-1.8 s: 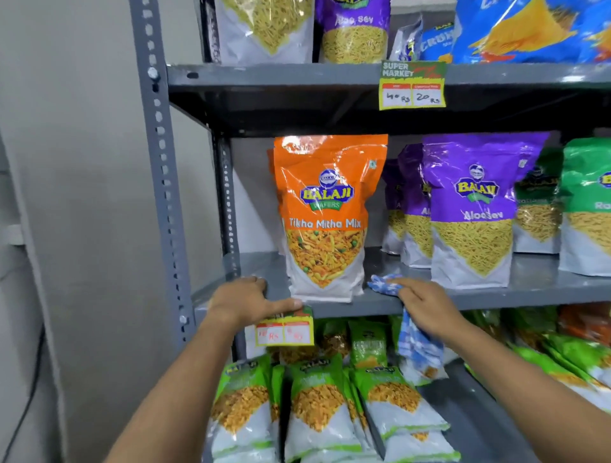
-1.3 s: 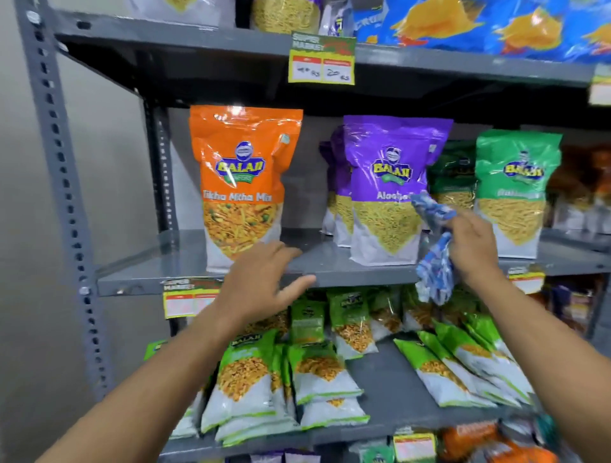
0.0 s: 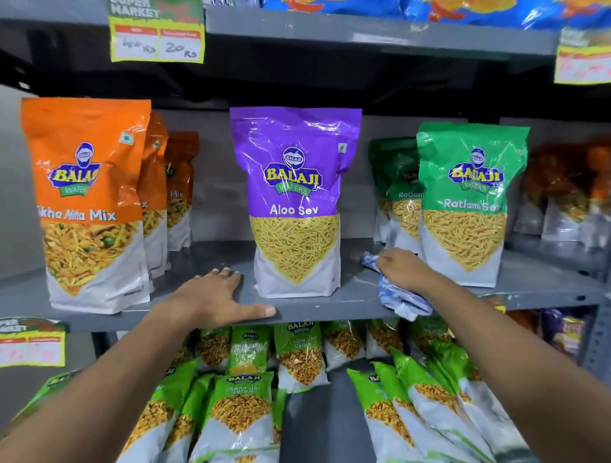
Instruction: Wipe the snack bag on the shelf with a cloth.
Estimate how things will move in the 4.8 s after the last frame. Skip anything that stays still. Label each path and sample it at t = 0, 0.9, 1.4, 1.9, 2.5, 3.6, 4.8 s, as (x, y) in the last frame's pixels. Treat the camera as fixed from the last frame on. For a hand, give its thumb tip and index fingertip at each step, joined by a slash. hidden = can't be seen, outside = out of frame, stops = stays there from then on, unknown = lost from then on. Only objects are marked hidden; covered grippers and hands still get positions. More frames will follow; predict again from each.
blue and white checked cloth: (393, 291) (374, 272) (369, 270) (355, 258) (353, 259) (344, 266) (371, 282)
right hand: (381, 258)/(389, 272) (365, 258)/(365, 260) (360, 252)/(358, 255) (339, 247)/(346, 245) (339, 251)/(344, 243) (315, 249)/(316, 250) (339, 263)/(333, 264)

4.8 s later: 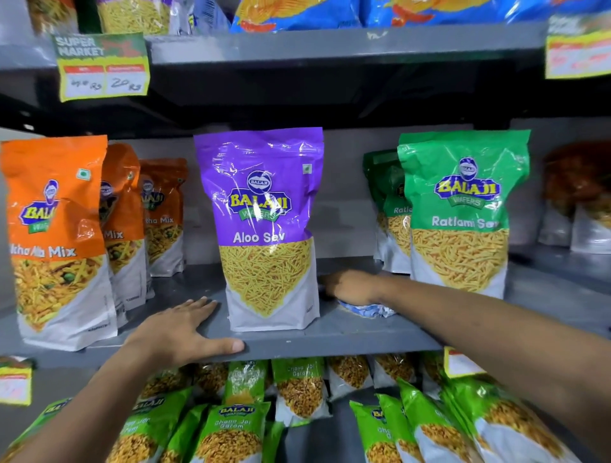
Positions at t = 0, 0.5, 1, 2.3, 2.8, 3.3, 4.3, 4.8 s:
blue and white checked cloth: (363, 308) (364, 310) (381, 323) (398, 332) (394, 331) (394, 344) (403, 320) (412, 342)
left hand: (239, 346)/(220, 296) (240, 347)/(220, 295) (240, 346)/(221, 295) (240, 346)/(221, 295) (243, 326)/(222, 280) (238, 347)/(218, 297) stops
right hand: (325, 289)/(322, 288) (323, 287)/(321, 292) (348, 304)/(331, 305) (369, 308)/(347, 308) (366, 300)/(343, 297) (369, 309)/(345, 308) (384, 276)/(375, 279) (389, 296)/(365, 296)

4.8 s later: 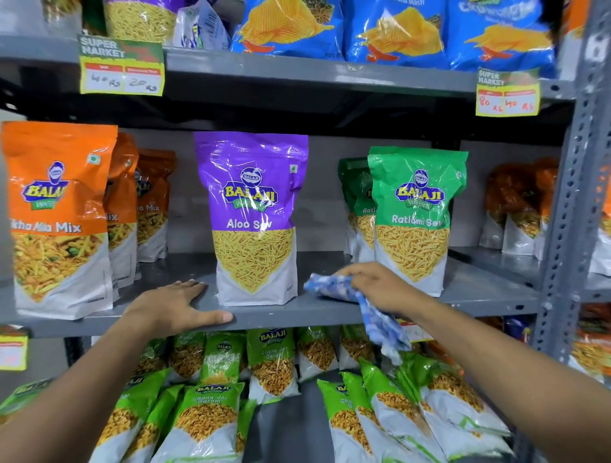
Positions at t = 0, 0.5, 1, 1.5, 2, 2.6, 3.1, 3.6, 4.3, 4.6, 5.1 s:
blue and white checked cloth: (370, 313) (362, 319) (343, 334) (352, 311) (358, 327) (484, 271) (504, 295) (499, 300) (489, 289) (477, 287) (460, 278)
left hand: (230, 317)/(205, 280) (229, 316)/(205, 279) (230, 318)/(205, 281) (229, 319)/(206, 282) (226, 318)/(205, 282) (391, 302)/(345, 263) (404, 310)/(343, 276) (402, 308)/(343, 276) (399, 307)/(339, 276) (402, 307)/(337, 280) (405, 304)/(340, 277)
right hand: (354, 277)/(335, 277) (347, 283)/(328, 281) (325, 294)/(320, 297) (335, 278)/(333, 284) (343, 285)/(324, 283) (490, 233)/(464, 220) (503, 261)/(498, 266) (482, 266)/(481, 274) (470, 269)/(471, 280) (469, 273)/(469, 273) (453, 266)/(449, 270)

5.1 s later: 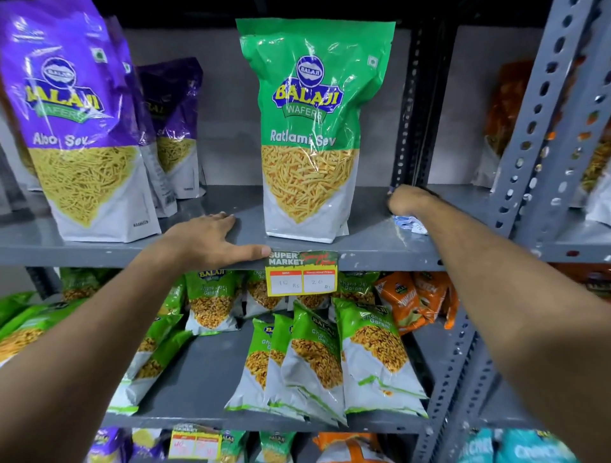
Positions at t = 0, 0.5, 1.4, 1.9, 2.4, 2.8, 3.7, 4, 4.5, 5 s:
blue and white checked cloth: (408, 222) (406, 218) (392, 203) (383, 201) (392, 207) (380, 206) (387, 215) (382, 212) (398, 228) (390, 221)
left hand: (268, 251)/(235, 215) (264, 250)/(236, 214) (265, 250)/(239, 210) (264, 248)/(237, 209) (276, 264)/(247, 223) (264, 254)/(237, 214) stops
right hand: (398, 207)/(398, 213) (397, 209)/(402, 205) (371, 193)/(375, 195) (368, 189)/(371, 189) (366, 189)/(378, 190) (342, 189)/(353, 196) (349, 193)/(356, 199) (356, 191)/(366, 193) (360, 201)/(359, 208) (363, 199)/(365, 205)

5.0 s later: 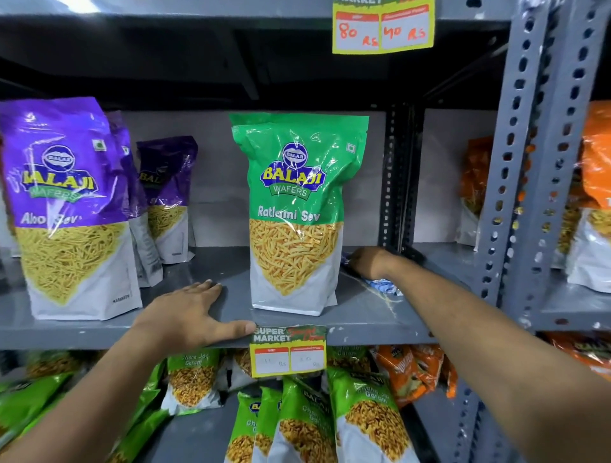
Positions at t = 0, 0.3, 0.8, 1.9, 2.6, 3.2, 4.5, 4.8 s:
blue and white checked cloth: (380, 284) (388, 299) (386, 301) (400, 315) (418, 329) (403, 325) (401, 312) (420, 360)
right hand: (352, 263)/(355, 268) (353, 275)/(356, 285) (360, 275)/(362, 288) (356, 288)/(369, 302) (378, 302)/(355, 292) (367, 299)/(352, 287) (377, 309)/(359, 294) (385, 311)/(369, 296)

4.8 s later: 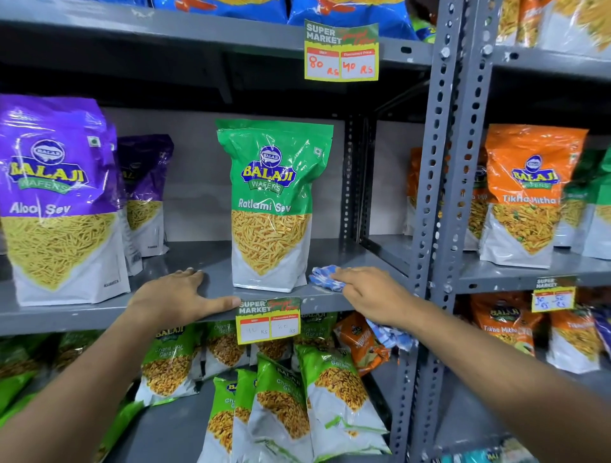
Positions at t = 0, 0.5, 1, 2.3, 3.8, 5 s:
blue and white checked cloth: (372, 320) (375, 319) (379, 304) (385, 295) (370, 310) outside
left hand: (237, 302)/(203, 271) (238, 302)/(203, 270) (238, 302)/(204, 272) (245, 305)/(210, 271) (237, 304)/(203, 281) (125, 460)/(127, 414)
right hand: (346, 283)/(333, 274) (354, 282)/(338, 273) (364, 264)/(351, 267) (371, 263)/(382, 268) (363, 268)/(360, 274) (190, 426)/(203, 393)

